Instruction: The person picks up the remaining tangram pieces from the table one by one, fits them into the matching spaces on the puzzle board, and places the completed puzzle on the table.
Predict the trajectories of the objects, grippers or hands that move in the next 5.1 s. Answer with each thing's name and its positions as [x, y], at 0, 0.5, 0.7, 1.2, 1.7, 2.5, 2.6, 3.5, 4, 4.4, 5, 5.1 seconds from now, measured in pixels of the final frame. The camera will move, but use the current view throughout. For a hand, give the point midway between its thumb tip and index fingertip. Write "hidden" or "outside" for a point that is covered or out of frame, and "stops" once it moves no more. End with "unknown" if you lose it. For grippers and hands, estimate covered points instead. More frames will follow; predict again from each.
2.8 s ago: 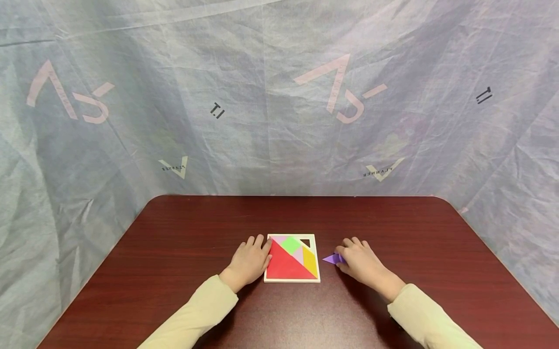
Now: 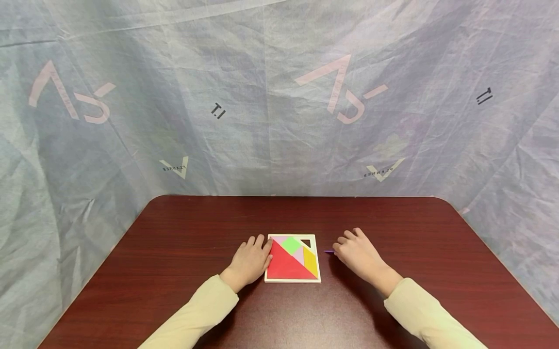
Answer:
purple triangle tangram piece: [332, 252] [329, 247] [326, 244] [316, 240] [308, 236] [302, 233] [302, 232] [301, 234] [301, 237] stops
right hand: [340, 253] [339, 249] [336, 247] [325, 242] [317, 238] [310, 235] [310, 235] [309, 236] [307, 240] stops

